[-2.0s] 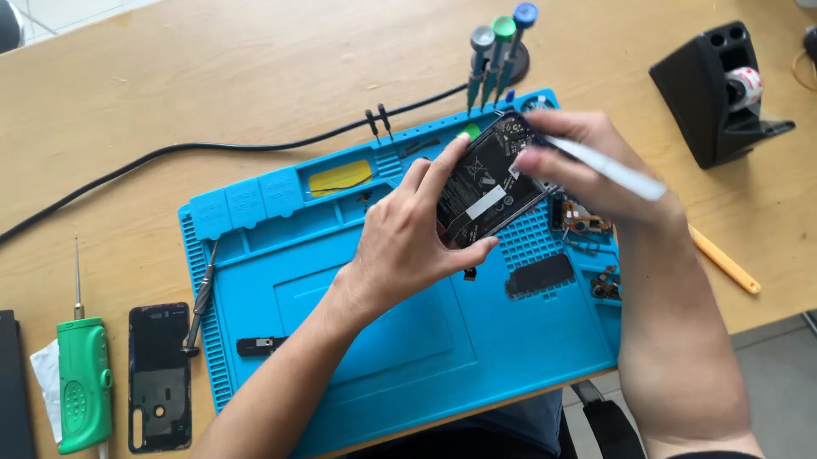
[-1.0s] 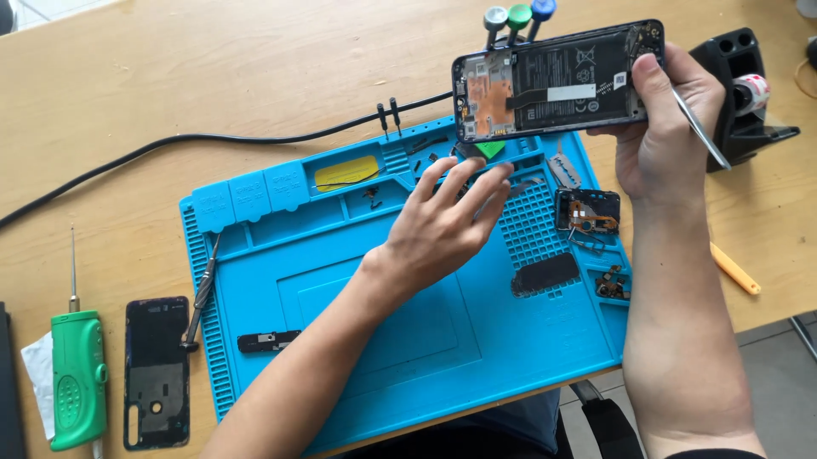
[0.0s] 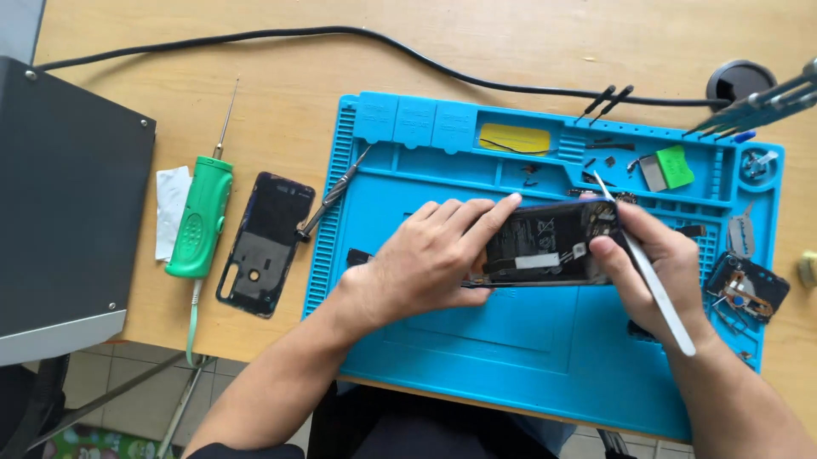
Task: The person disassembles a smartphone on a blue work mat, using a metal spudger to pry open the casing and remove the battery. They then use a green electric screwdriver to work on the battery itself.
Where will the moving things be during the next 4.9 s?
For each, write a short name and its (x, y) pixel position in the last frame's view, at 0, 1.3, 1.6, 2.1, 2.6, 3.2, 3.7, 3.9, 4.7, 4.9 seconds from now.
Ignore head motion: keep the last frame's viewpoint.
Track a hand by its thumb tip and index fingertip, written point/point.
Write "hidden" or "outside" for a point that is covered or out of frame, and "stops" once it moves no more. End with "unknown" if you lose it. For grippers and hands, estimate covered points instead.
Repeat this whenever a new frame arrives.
opened smartphone with exposed battery: (536, 244) (502, 256) stops
metal tweezers: (645, 265) (590, 262) (619, 268) (597, 269) (597, 278) (636, 282) (611, 282) (622, 278) outside outside
dark phone back cover: (266, 244) (266, 244) (266, 244) (266, 244) (266, 244) (269, 232) (269, 278) (265, 318) (234, 298) (423, 269)
small black speaker module: (360, 259) (382, 264) (380, 274) (384, 267) (401, 247) (275, 245) hidden hidden hidden hidden
small charging circuit board: (603, 222) (568, 242) (568, 242) (574, 247) (592, 251) (586, 237) (581, 249) (587, 244) (810, 292) outside
left hand: (492, 289)/(514, 198) (382, 277)/(375, 219) (376, 281)/(367, 262) (391, 265)/(387, 258) (428, 255)/(440, 227) (301, 262)/(254, 212) (275, 314)/(272, 269) (310, 387)/(269, 309) (230, 342)/(221, 304) (381, 309)/(419, 286)
right hand: (596, 243)/(592, 200) (569, 278)/(560, 222) (606, 274)/(604, 232) (560, 277)/(586, 266) (591, 265)/(599, 265) (591, 262)/(616, 272) (578, 271)/(608, 276) (586, 260)/(613, 274) outside outside

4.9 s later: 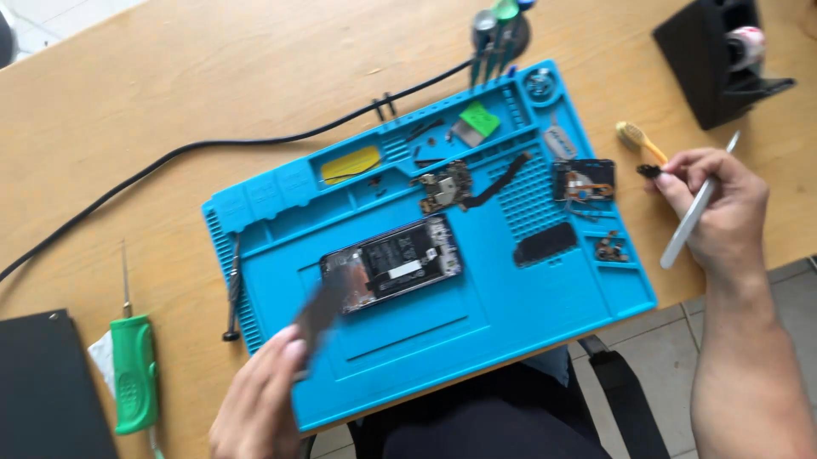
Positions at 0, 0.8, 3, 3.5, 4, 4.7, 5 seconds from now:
metal tweezers: (698, 204) (755, 239) (709, 171) (701, 168) (704, 162) (583, 168) (583, 168)
dark phone back cover: (319, 319) (672, 181) (654, 194) stops
small charging circuit board: (650, 170) (697, 209) (649, 244) stops
left hand: (278, 377)/(298, 343) (633, 177)/(676, 180) unknown
right hand: (660, 177)/(691, 194) (714, 211)/(738, 228) (719, 183)/(720, 166) (721, 184)/(722, 165) (731, 189)/(740, 246) (404, 261)/(397, 237) (428, 231)/(422, 221)

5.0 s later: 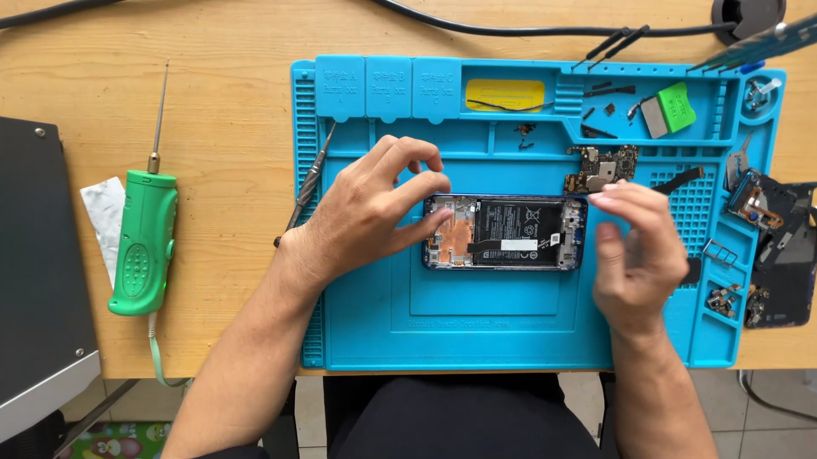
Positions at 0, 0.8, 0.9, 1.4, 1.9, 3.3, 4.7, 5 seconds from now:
opened smartphone with exposed battery: (504, 232) (501, 238) (509, 248) (511, 253) (503, 254) (487, 231) (493, 238) (493, 238)
left hand: (449, 206)/(439, 188) (464, 278)/(509, 204) (499, 292)/(511, 205) (484, 250)/(488, 178) (480, 246)/(483, 162) (443, 187)/(449, 153) unknown
right hand: (603, 219)/(598, 203) (483, 284)/(510, 208) (502, 276)/(519, 212) (581, 273)/(466, 250) (579, 277)/(457, 254) (480, 281)/(514, 212) (635, 241)/(659, 183) (671, 157)/(672, 121)

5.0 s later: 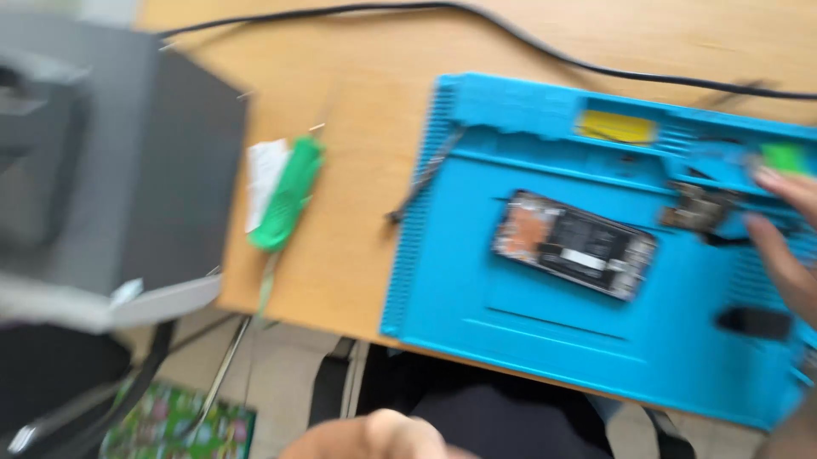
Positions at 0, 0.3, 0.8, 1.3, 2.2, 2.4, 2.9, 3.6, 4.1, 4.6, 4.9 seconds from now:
green-handled scraper blade: (779, 159) (778, 165) (771, 165) (765, 157) (585, 272) (584, 277) (583, 286) (582, 292) (597, 286) (343, 182) (361, 181)
left hand: (528, 451)/(541, 419) (525, 303)/(545, 279) (537, 276)/(585, 219) (541, 282)/(586, 219) (540, 282)/(583, 216) (542, 282)/(585, 216) (549, 281)/(586, 214) (548, 281)/(588, 212) (588, 298)/(612, 263) (362, 177)/(354, 142) (419, 216)/(404, 172)
right hand: (758, 203)/(764, 169) (757, 179)/(752, 148) (763, 181)/(762, 138) (750, 178)/(792, 147) (598, 292)/(594, 279) (594, 297)/(592, 283) (589, 301)/(588, 291) (586, 307)/(584, 294) (590, 292)/(598, 283) (616, 319)/(618, 303) (699, 310)/(711, 292)

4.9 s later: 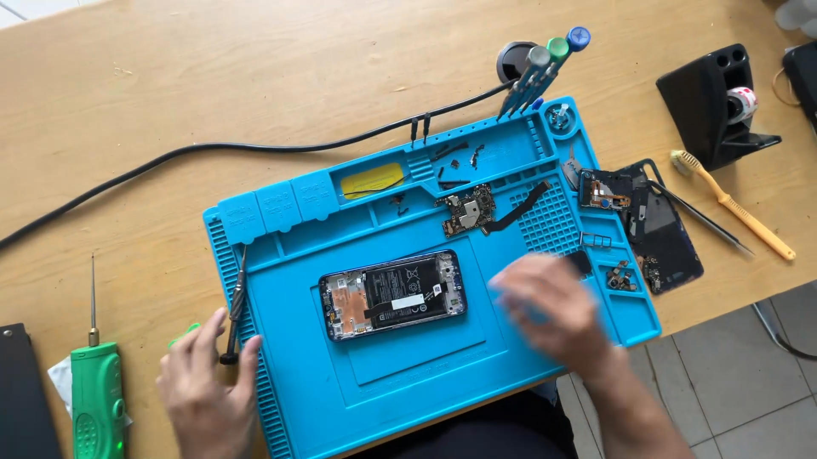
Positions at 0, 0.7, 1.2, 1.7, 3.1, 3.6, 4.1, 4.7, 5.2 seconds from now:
opened smartphone with exposed battery: (392, 295) (392, 295) (392, 295) (391, 292) (402, 306) (398, 315) (400, 312) (397, 307) (394, 305)
metal tweezers: (702, 218) (596, 284) (519, 332) (513, 312) (550, 279) (544, 295) (538, 279) (529, 281) (539, 301)
left hand: (253, 340)/(215, 312) (275, 332)/(241, 306) (406, 331)/(397, 268) (407, 330)/(391, 267) (423, 332)/(381, 281) (415, 341)/(374, 295) (417, 337)/(377, 290) (416, 336)/(373, 284) (406, 337)/(383, 276)

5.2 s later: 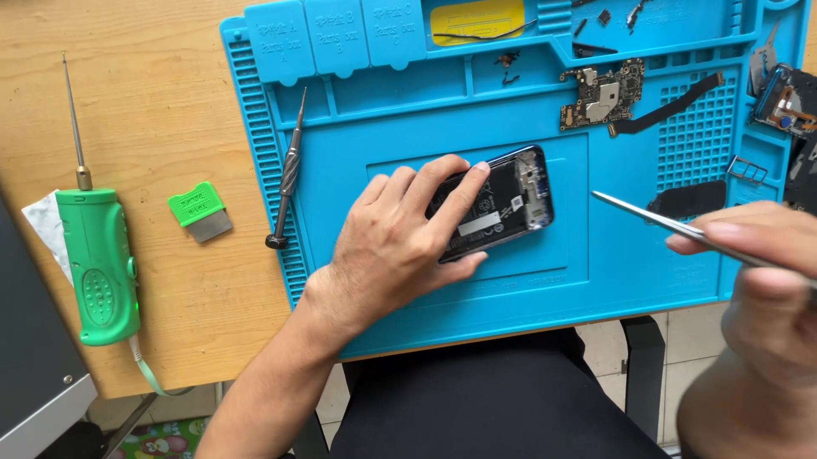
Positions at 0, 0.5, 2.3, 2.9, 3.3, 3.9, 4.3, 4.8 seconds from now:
opened smartphone with exposed battery: (475, 208) (448, 215) stops
metal tweezers: (702, 238) (683, 216) hidden (566, 190) stops
green-handled scraper blade: (200, 212) (200, 212) (314, 306) outside (535, 283) (494, 246) (478, 243) (523, 254)
left hand: (480, 248)/(481, 167) (366, 216)/(331, 151) outside (331, 447)/(343, 423) (442, 277)/(439, 251) (462, 264)/(439, 209) stops
right hand: (759, 275)/(708, 234) (662, 211)/(657, 210) (384, 168)/(374, 160) (415, 323)/(408, 316) (539, 262)/(535, 252) (520, 264)/(503, 250) (519, 250)/(491, 238) (510, 271)/(500, 259)

